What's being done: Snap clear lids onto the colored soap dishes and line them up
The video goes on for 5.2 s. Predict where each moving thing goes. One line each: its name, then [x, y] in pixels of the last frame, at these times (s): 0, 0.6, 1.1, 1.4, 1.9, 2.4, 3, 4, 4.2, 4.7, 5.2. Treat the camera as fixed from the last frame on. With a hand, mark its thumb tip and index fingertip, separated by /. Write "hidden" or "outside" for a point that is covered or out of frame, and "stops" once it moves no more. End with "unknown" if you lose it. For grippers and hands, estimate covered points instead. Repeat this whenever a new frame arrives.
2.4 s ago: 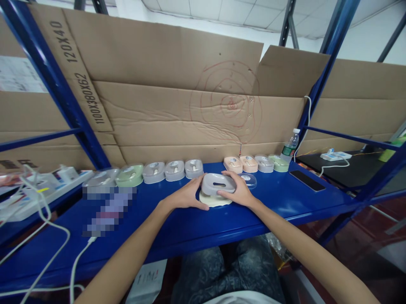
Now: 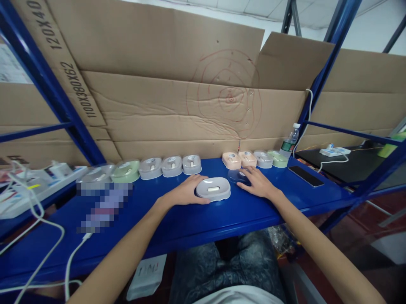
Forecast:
lavender soap dish: [213, 188] [214, 188] [214, 189] [212, 189] [213, 189] [213, 189] [213, 190] [218, 175] [216, 168] [214, 162] [215, 162]
clear lid: [239, 176] [234, 172] [215, 184] [214, 185] [214, 185] [214, 185] [214, 185] [218, 172] [216, 166] [214, 159] [215, 159]
left hand: [211, 203]/[212, 180] [211, 202]/[208, 172] [211, 202]/[210, 174] [211, 202]/[211, 175] [212, 202]/[211, 176] [212, 203]/[212, 175] [213, 203]/[212, 178] [210, 192]/[205, 168] [209, 191]/[205, 169] [206, 186]/[203, 168] [197, 180]/[194, 163]
right hand: [237, 184]/[236, 171] [234, 180]/[232, 166] [216, 197]/[209, 179] [217, 196]/[209, 179] [217, 196]/[209, 179] [216, 199]/[209, 178] [215, 203]/[209, 180] [220, 187]/[224, 166] [215, 178]/[223, 162] [213, 171]/[220, 157] [214, 175]/[221, 155]

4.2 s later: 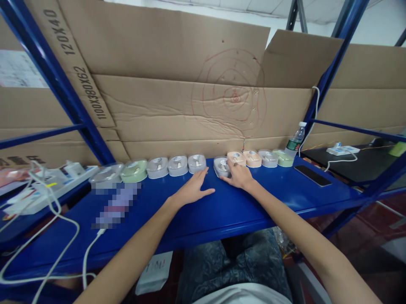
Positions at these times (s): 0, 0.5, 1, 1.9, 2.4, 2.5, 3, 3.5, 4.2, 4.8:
lavender soap dish: [197, 164] [197, 164] [197, 163] [216, 184] [217, 184] [217, 185] [217, 188] [215, 184] stops
clear lid: [197, 160] [197, 160] [197, 160] [216, 180] [217, 181] [217, 181] [219, 181] [239, 169] [239, 173] [248, 175]
left hand: [215, 190]/[211, 168] [211, 184]/[208, 167] [203, 179]/[199, 162] [217, 190]/[216, 173] [216, 196]/[218, 172] [217, 197]/[218, 172] [217, 198]/[215, 167] [214, 199]/[210, 168] [214, 198]/[213, 172] [214, 198]/[213, 172]
right hand: [220, 177]/[227, 161] [218, 170]/[225, 156] [219, 174]/[226, 154] [215, 196]/[217, 177] [217, 196]/[217, 174] [217, 196]/[216, 174] [219, 191]/[218, 172] [236, 175]/[239, 162] [234, 178]/[234, 163] [216, 196]/[213, 177]

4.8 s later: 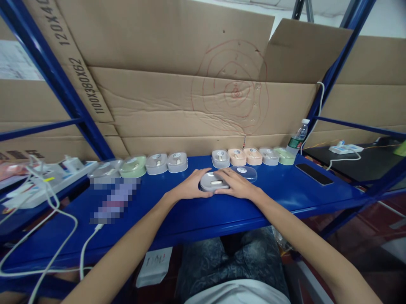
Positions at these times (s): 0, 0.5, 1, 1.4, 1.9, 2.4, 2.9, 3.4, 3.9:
lavender soap dish: [214, 182] [214, 180] [222, 160] [214, 178] [214, 180] [214, 181] stops
right hand: [214, 194]/[212, 175] [215, 186]/[213, 174] [228, 165]/[225, 158] [216, 184]/[214, 169] [214, 189]/[212, 173] [214, 189]/[212, 173] [215, 191]/[212, 175] [214, 192]/[212, 177] [231, 170]/[230, 164]

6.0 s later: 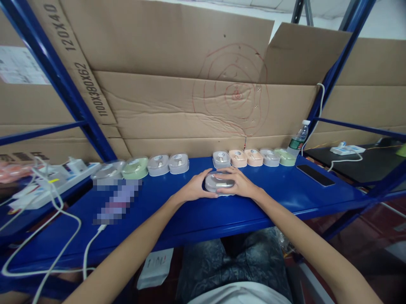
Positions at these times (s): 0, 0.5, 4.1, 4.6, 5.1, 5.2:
lavender soap dish: [219, 184] [219, 184] [204, 161] stops
clear lid: [220, 181] [220, 181] [204, 158] stops
lavender soap dish: [179, 164] [179, 164] hidden [179, 160] [200, 183] [207, 184]
clear lid: [179, 160] [179, 160] hidden [180, 157] [201, 179] [208, 180]
left hand: [218, 196]/[214, 168] [218, 196]/[217, 170] [194, 163]/[190, 157] [193, 168]/[188, 161] [205, 171]/[201, 175] [208, 171]/[205, 176]

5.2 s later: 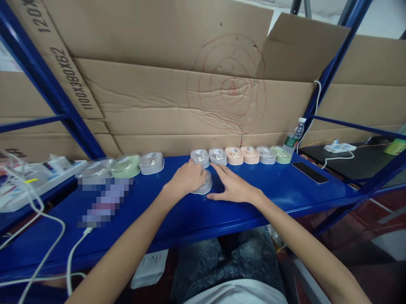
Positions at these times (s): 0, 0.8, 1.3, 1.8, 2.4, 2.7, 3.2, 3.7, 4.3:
lavender soap dish: [202, 182] [213, 183] [213, 183] [213, 181] [211, 183] [212, 179] [214, 172] [212, 180] [212, 182]
clear lid: [203, 179] [213, 178] [238, 165] [241, 172] [246, 172] stops
left hand: [203, 169]/[200, 174] [217, 193]/[212, 168] [215, 197]/[210, 164] [212, 197]/[209, 167] stops
right hand: [207, 199]/[206, 164] [216, 195]/[210, 171] [235, 174]/[236, 157] [243, 180]/[241, 164] [210, 196]/[207, 175] [211, 184]/[210, 171] [218, 172]/[216, 166] [211, 188]/[211, 172] [212, 192]/[210, 174]

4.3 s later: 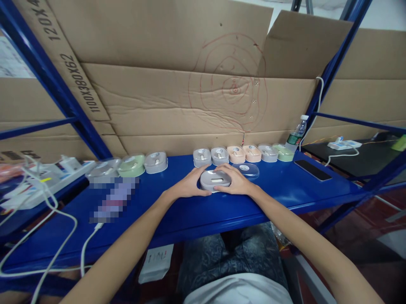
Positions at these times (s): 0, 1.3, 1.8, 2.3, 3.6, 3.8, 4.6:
clear lid: [248, 170] [240, 167] [221, 174] [219, 177] [218, 177] [221, 178] [214, 177]
left hand: [212, 194]/[210, 165] [212, 191]/[210, 166] [218, 193]/[214, 165] [218, 194]/[215, 166] [220, 193]/[217, 168] [219, 193]/[216, 168] [219, 189]/[210, 173]
right hand: [214, 190]/[213, 173] [232, 170]/[236, 160] [218, 175]/[216, 165] [212, 182]/[211, 169] [212, 180]/[211, 169] [222, 166]/[216, 168] [217, 173]/[217, 177]

